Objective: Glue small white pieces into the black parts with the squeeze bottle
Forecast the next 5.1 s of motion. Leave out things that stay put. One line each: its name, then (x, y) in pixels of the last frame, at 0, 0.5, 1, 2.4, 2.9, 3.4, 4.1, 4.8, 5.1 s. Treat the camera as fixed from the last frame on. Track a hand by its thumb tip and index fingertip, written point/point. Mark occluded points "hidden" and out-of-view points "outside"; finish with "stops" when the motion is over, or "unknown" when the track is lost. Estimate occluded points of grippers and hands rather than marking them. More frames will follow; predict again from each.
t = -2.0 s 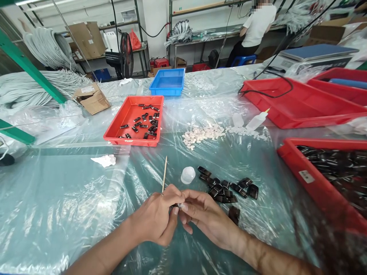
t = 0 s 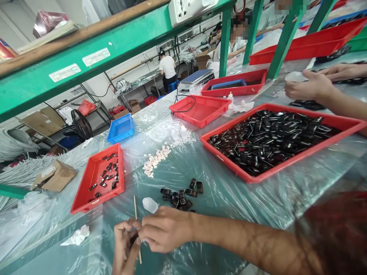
translucent squeeze bottle: (150, 205) (150, 205) (150, 205) (150, 205) (150, 205) (151, 210) (143, 224) (140, 230) (142, 231)
glossy black plastic part: hidden (106, 229) (101, 179) hidden hidden hidden hidden hidden hidden
glossy black plastic part: (166, 191) (166, 191) (166, 191) (155, 224) (141, 239) (135, 233) (128, 236) (132, 237) (133, 239)

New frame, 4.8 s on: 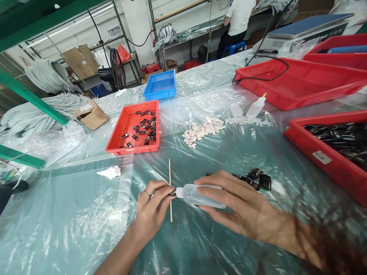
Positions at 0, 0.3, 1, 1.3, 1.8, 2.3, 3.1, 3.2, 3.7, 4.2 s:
translucent squeeze bottle: (200, 196) (201, 197) (209, 185) (206, 182) (199, 193) (200, 199) (203, 196) (204, 179) (186, 177) (186, 178)
glossy black plastic part: (171, 193) (172, 196) (169, 196) (167, 190) (167, 193) (169, 196) (170, 195) (168, 194) (163, 181) (169, 188)
left hand: (168, 193)/(174, 190) (167, 196)/(174, 191) (170, 196)/(174, 193) (163, 194)/(177, 188) (172, 193)/(173, 192) (174, 196)/(175, 194) (172, 195)/(174, 193) (170, 193)/(172, 192) (165, 186)/(164, 185) (169, 196)/(170, 194)
right hand: (206, 204)/(195, 193) (208, 206)/(195, 196) (206, 193)/(204, 181) (205, 187)/(204, 177) (199, 200)/(197, 188) (204, 206)/(196, 199) (204, 201)/(201, 190) (203, 190)/(199, 174) (191, 186)/(187, 169) (186, 146)/(191, 149)

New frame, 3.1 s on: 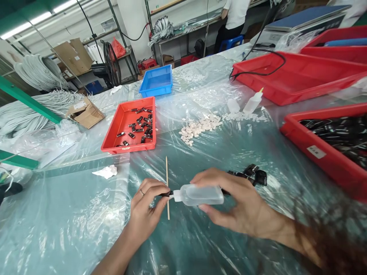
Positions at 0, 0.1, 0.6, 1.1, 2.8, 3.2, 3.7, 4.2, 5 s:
translucent squeeze bottle: (199, 195) (200, 177) (183, 175) stops
glossy black plastic part: (166, 194) (166, 193) (158, 184) (160, 193) (168, 202) (158, 192) (157, 201) (159, 201) (160, 205)
left hand: (168, 195)/(170, 193) (166, 193)/(167, 191) (161, 186)/(161, 185) (165, 196)/(166, 194) (172, 202)/(172, 209) (165, 193)/(164, 200) (165, 199)/(162, 206) (163, 202)/(165, 202) (166, 206)/(166, 202)
right hand: (200, 200)/(196, 189) (199, 190)/(195, 173) (187, 184)/(183, 168) (182, 144)/(187, 146) (172, 210)/(168, 213) (217, 128)/(215, 128) (240, 122)/(243, 118) (238, 122)/(240, 128) (166, 214)/(166, 214)

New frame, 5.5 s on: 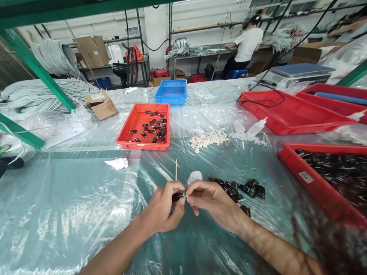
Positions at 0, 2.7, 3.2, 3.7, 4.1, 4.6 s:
glossy black plastic part: (178, 196) hidden (150, 177) hidden hidden hidden
right hand: (186, 201)/(188, 199) (201, 219)/(195, 196) (255, 129)/(252, 135) (243, 137)/(239, 137) (216, 182)/(216, 178) (217, 185)/(220, 185)

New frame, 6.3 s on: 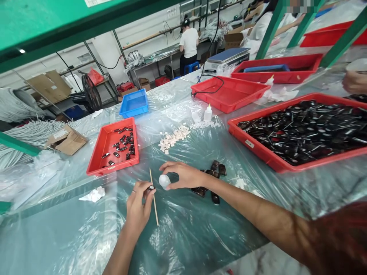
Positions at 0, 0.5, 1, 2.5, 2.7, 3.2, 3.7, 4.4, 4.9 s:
translucent squeeze bottle: (165, 182) (166, 180) (164, 184) (171, 173) (167, 181) (165, 187) (167, 186) (166, 171) (166, 174)
glossy black plastic part: (149, 189) (144, 186) (143, 188) (145, 187) (144, 188) (144, 190) (146, 192) (141, 188) (136, 186)
left hand: (150, 189)/(153, 185) (145, 189)/(147, 184) (144, 190)/(149, 185) (150, 188)/(151, 185) (148, 188)/(147, 188) (149, 189)/(150, 191) (148, 189)/(151, 191) (144, 187)/(144, 187) (140, 185)/(142, 182)
right hand: (167, 189)/(164, 179) (166, 186)/(157, 177) (165, 190)/(155, 183) (168, 179)/(161, 171) (166, 185)/(158, 180) (167, 189)/(156, 188) (166, 189)/(156, 187) (165, 177)/(163, 167) (167, 149)/(167, 145)

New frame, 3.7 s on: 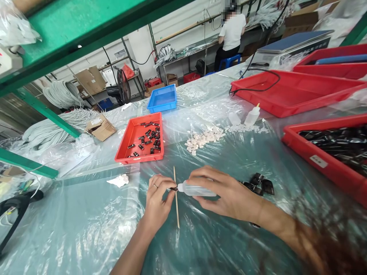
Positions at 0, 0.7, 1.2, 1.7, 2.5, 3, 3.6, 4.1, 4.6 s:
translucent squeeze bottle: (197, 189) (194, 171) (192, 174) stops
glossy black plastic part: (173, 189) (167, 183) (162, 179) (167, 187) (181, 196) (172, 200) (176, 203) (178, 204) (173, 199)
left hand: (173, 186)/(177, 189) (169, 183)/(170, 183) (164, 180)/(167, 177) (170, 187)/(174, 184) (183, 199)/(186, 196) (177, 200)/(180, 195) (184, 200)/(184, 198) (186, 207)/(184, 200) (183, 199)/(178, 194)
right hand: (196, 191)/(186, 186) (193, 177)/(192, 166) (198, 148)/(197, 143) (202, 133)/(204, 133) (190, 197)/(185, 198) (186, 218)/(174, 201) (232, 130)/(235, 125) (242, 133)/(243, 133) (233, 136)/(235, 133)

